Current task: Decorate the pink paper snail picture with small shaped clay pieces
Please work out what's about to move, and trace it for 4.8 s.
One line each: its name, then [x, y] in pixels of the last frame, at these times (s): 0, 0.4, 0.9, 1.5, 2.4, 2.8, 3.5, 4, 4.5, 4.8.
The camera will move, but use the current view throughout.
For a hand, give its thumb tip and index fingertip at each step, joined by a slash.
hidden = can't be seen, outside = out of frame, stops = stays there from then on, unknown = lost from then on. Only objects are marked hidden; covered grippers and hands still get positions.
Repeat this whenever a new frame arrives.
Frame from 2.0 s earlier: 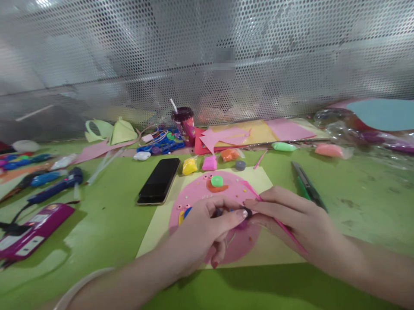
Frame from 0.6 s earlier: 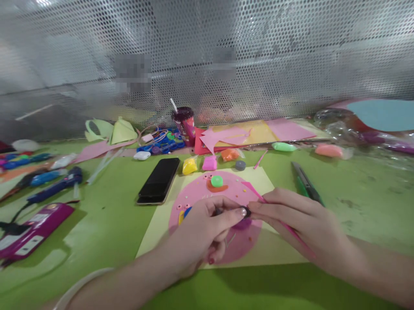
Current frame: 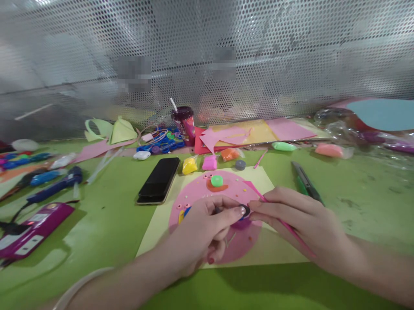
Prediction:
small black clay piece: [246, 211] [246, 211] [249, 220] [248, 221] [249, 214] [248, 211] [243, 212] [242, 208] [245, 205] [248, 208]
pink plastic sculpting tool: [282, 223] [276, 206] [272, 210] [274, 217] [276, 213] [275, 203] [271, 205] [270, 203] stops
left hand: [246, 208]/[241, 215] [247, 208]/[243, 214] [250, 216]/[248, 223] [250, 209]/[244, 224] [251, 212]/[242, 221] [247, 212]/[245, 220] [241, 204]/[238, 212] [238, 200]/[234, 212] [241, 200]/[234, 213] [251, 203]/[238, 215]
right hand: [265, 211]/[249, 209] [259, 206]/[246, 203] [252, 221]/[245, 217] [254, 224]/[246, 220] [257, 218]/[246, 208] [256, 207]/[248, 209] [246, 205]/[248, 217] [246, 206]/[245, 212] [247, 205]/[247, 212] [249, 205]/[252, 215]

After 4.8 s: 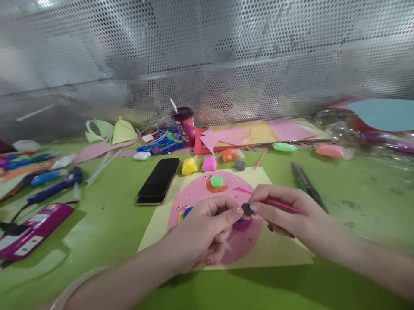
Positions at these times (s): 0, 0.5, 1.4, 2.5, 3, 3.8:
small black clay piece: [247, 209] [245, 211] [245, 210] [279, 253] [280, 248] [279, 248]
pink plastic sculpting tool: [272, 202] [270, 204] [269, 202] [308, 248] [315, 226] [292, 184]
left hand: [250, 204]/[237, 216] [249, 205]/[235, 216] [244, 204]/[237, 217] [250, 252]/[252, 256] [249, 246]/[252, 249] [280, 291]/[281, 248]
right hand: [248, 206]/[251, 216] [245, 208]/[249, 216] [244, 207]/[245, 212] [285, 247]/[284, 260] [305, 227]/[286, 217] [296, 218]/[284, 197]

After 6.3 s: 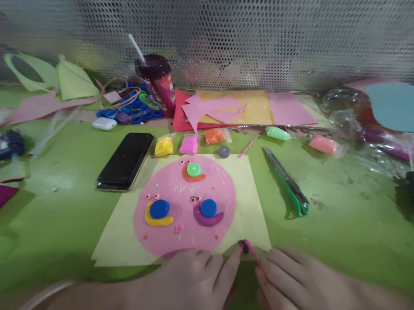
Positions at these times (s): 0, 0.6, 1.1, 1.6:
pink plastic sculpting tool: [253, 253] [254, 255] [258, 261] [262, 267]

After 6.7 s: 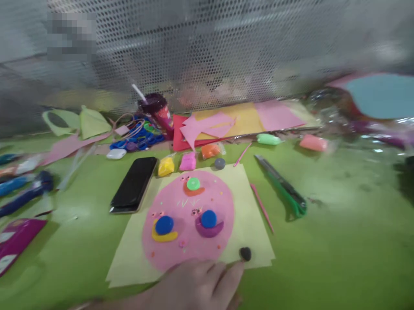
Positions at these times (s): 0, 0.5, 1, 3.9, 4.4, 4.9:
smartphone in a pale case: [135, 183] [135, 183] [135, 183] [138, 184] [129, 176] [133, 181]

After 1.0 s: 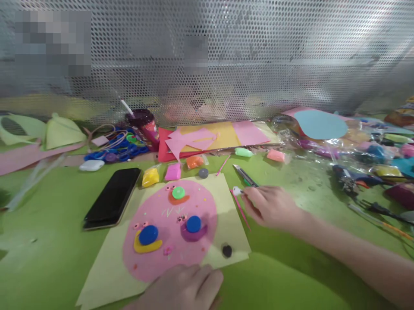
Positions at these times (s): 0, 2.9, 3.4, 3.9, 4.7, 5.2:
smartphone in a pale case: [113, 197] [117, 198] [109, 188] [118, 191] [143, 202] [145, 203]
left hand: [200, 284]/[216, 283] [134, 180]/[119, 180] [124, 169]/[117, 173] unknown
right hand: [244, 200]/[247, 205] [241, 200]/[243, 203] [242, 193]/[251, 198] [131, 247]/[153, 179] [155, 244]/[157, 197] [155, 246]/[156, 197]

